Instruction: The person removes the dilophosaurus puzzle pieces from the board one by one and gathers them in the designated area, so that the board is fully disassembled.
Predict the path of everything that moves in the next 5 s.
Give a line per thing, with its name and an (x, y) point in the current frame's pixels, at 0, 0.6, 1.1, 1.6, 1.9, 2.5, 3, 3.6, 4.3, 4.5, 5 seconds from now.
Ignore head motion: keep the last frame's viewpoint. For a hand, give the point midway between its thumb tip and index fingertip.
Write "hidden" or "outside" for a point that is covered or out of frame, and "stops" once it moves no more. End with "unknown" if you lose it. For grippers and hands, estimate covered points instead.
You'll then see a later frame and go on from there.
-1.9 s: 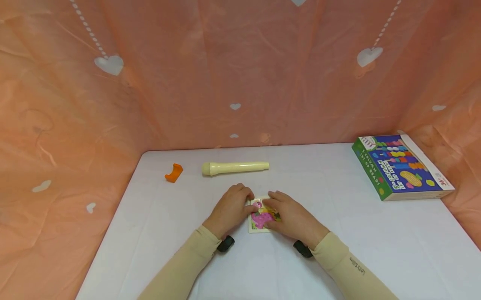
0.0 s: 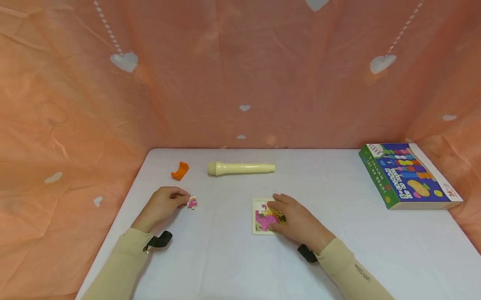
left hand: (187, 199) (180, 199) (207, 197) (260, 207) (262, 209) (262, 209) (262, 207) stops
right hand: (266, 216) (266, 216) (267, 214) (275, 211) stops

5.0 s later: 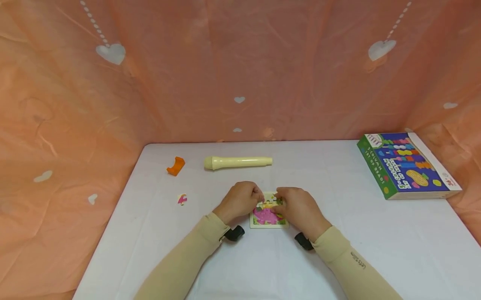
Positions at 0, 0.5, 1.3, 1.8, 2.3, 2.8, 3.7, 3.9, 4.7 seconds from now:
pale cream puzzle piece: (268, 198) (233, 193) (200, 194) stops
cream puzzle piece with dark leaves: (278, 200) (278, 200) (278, 200) (278, 200) (278, 200) (278, 200) (279, 199) (279, 200) (227, 188)
left hand: (258, 199) (223, 194) (187, 192) (217, 192) (269, 202) (271, 203) (271, 202) (271, 202) (222, 192)

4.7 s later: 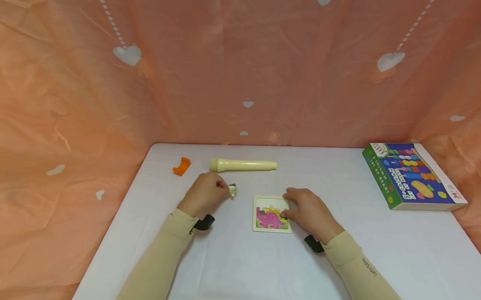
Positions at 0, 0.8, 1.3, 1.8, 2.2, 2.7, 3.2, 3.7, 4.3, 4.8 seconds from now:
cream puzzle piece with dark leaves: (232, 190) (222, 193) stops
left hand: (226, 194) (214, 194) (245, 204) (259, 214) (259, 215) (258, 215) (258, 215) (258, 214) (258, 209) (254, 205)
right hand: (279, 206) (280, 206) (275, 208) (272, 216) stops

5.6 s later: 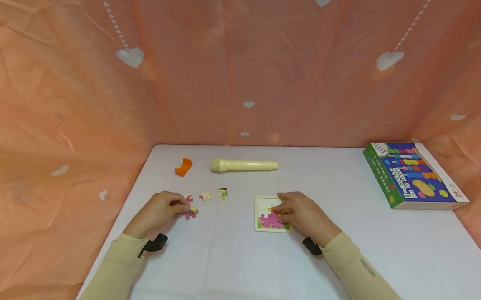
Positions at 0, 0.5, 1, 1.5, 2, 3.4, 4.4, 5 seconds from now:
left hand: (186, 210) (185, 210) (239, 208) (266, 212) (268, 213) (267, 213) (267, 214) (266, 210)
right hand: (273, 215) (273, 214) (275, 208) (280, 205) (280, 205) unknown

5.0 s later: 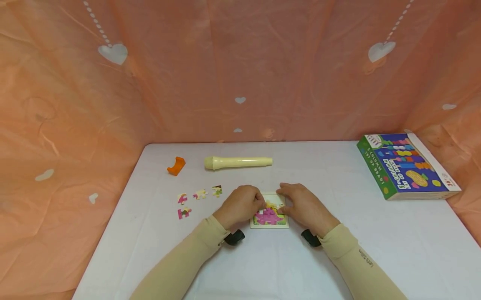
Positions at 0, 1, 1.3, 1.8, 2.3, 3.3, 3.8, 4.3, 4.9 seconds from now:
pink and yellow puzzle piece: (269, 208) (245, 206) (211, 207) (199, 209) stops
left hand: (261, 207) (235, 203) (200, 204) (189, 207) (191, 205) (271, 210) (274, 211) stops

